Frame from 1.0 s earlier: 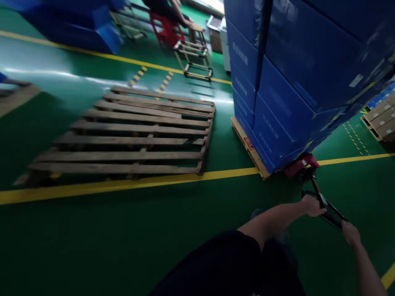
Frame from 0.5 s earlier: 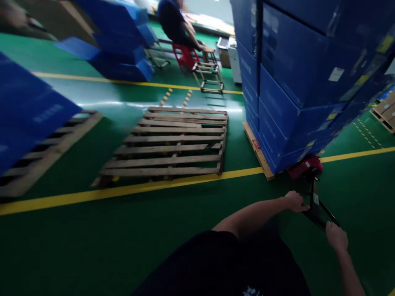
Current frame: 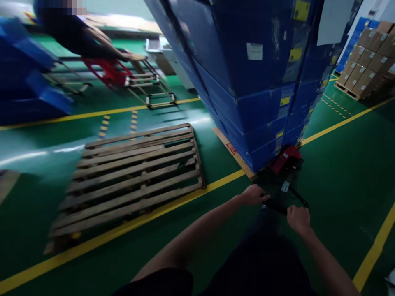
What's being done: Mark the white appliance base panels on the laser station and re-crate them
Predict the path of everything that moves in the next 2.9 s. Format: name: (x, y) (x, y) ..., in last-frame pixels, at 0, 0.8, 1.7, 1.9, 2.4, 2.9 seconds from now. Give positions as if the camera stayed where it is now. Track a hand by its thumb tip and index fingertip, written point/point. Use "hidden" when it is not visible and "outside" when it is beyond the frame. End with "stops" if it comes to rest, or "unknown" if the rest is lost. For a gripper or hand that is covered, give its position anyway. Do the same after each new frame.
red pallet jack with black handle: (290, 163) (255, 167) (294, 141) (294, 138) (273, 140) (268, 137)
wooden pallet stacked with blue crates: (262, 82) (229, 56) (264, 69) (263, 73) (231, 74) (239, 89)
left hand: (269, 196)/(261, 201) (238, 173)/(229, 178) (282, 110)/(280, 116) (283, 111)/(279, 117) (289, 107)/(286, 116) (296, 119)/(288, 126)
right hand: (290, 207)/(291, 214) (255, 200)/(261, 206) (308, 127)/(307, 133) (311, 127)/(310, 135) unknown

